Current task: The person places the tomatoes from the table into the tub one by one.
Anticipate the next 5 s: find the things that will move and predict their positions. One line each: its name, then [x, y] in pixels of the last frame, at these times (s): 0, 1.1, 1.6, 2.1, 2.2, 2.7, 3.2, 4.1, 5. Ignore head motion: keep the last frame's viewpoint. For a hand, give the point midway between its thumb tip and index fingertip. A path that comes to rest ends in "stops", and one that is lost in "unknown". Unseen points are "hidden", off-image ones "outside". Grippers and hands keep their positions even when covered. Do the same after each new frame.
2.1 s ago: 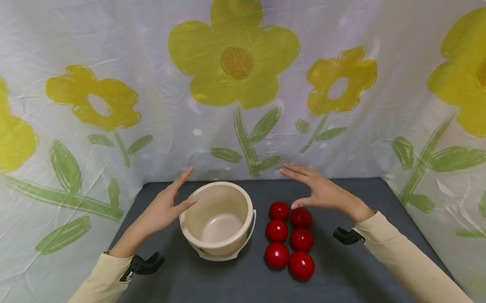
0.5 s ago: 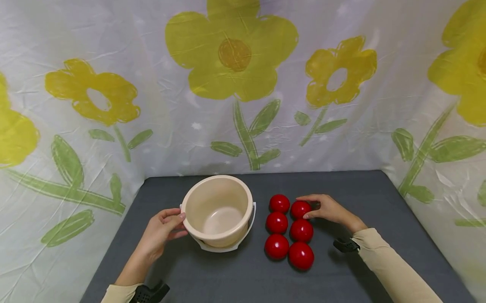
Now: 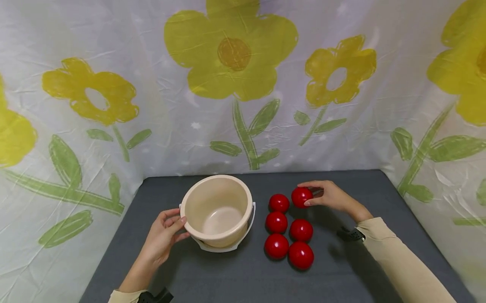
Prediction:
red tomato: [301, 197] [260, 171] [228, 172] [212, 186] [210, 189] [208, 199] [206, 206] [206, 215] [214, 229]
right hand: [297, 194] [255, 168] [224, 169] [207, 182] [205, 185] [202, 194] [201, 202] [200, 211] [201, 207]

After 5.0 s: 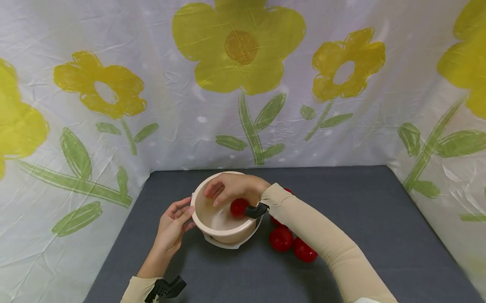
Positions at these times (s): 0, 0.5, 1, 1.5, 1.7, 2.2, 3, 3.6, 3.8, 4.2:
red tomato: [283, 198] [283, 198] [283, 198] [283, 198] [283, 197] [284, 194] [268, 159] [233, 152] [224, 156] [216, 173]
right hand: [207, 200] [239, 173] [273, 185] [278, 194] [278, 196] [278, 191] [263, 157] [227, 150] [219, 154] [211, 169]

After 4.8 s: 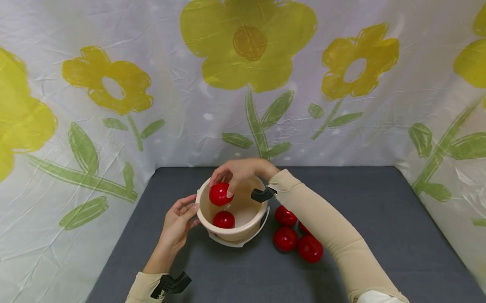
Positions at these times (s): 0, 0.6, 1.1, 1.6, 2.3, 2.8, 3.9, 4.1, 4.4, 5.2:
red tomato: [221, 194] [221, 205] [223, 209] [244, 206] stops
red tomato: [286, 216] [286, 216] [286, 216] [286, 216] [286, 216] [286, 216] [286, 216] [286, 216] [286, 214] [288, 180]
right hand: [215, 190] [216, 203] [218, 207] [218, 206] [215, 199] [234, 178] [277, 207] [278, 211] [279, 212] [281, 176]

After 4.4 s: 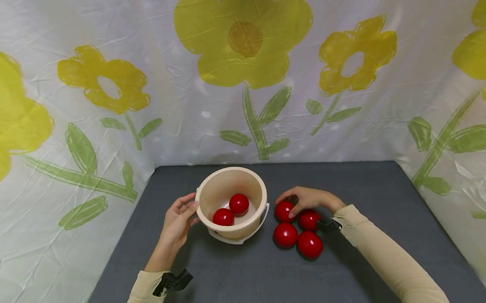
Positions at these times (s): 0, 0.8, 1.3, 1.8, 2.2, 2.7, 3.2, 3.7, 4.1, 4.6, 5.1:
red tomato: [285, 211] [286, 176] [273, 163] [252, 161] [236, 167] [221, 174] [219, 186] [220, 197] [221, 204] [247, 213] [247, 213]
right hand: [278, 209] [279, 173] [266, 159] [246, 158] [230, 163] [214, 170] [211, 183] [211, 195] [212, 201] [214, 202] [213, 197]

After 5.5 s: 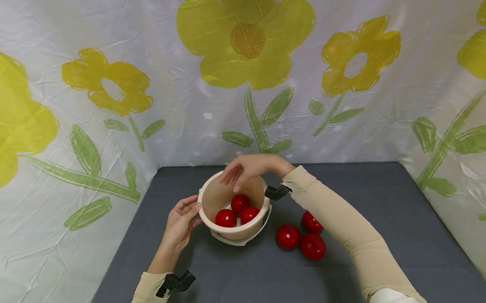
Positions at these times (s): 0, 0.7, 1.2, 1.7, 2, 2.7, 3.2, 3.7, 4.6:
red tomato: [311, 223] [311, 223] [311, 223] [312, 220] [307, 209] [279, 172] [252, 168] [232, 177] [225, 198]
right hand: [224, 185] [286, 189] [300, 213] [302, 215] [296, 204] [268, 169] [243, 165] [222, 173] [214, 197]

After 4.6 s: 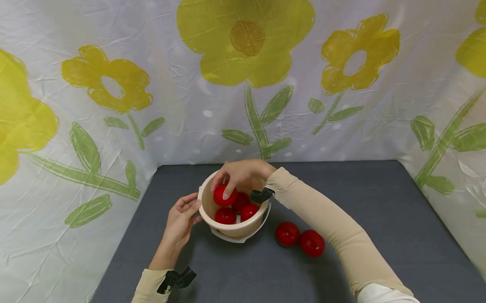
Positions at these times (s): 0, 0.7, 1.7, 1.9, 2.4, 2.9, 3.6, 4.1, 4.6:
red tomato: [225, 195] [228, 205] [236, 218] stops
red tomato: [287, 234] [287, 234] [287, 234] [287, 234] [287, 234] [287, 234] [287, 234] [292, 200] [285, 173]
right hand: [214, 195] [217, 204] [218, 194] [225, 188] [269, 186] [282, 219] [279, 230] [284, 197] [277, 170]

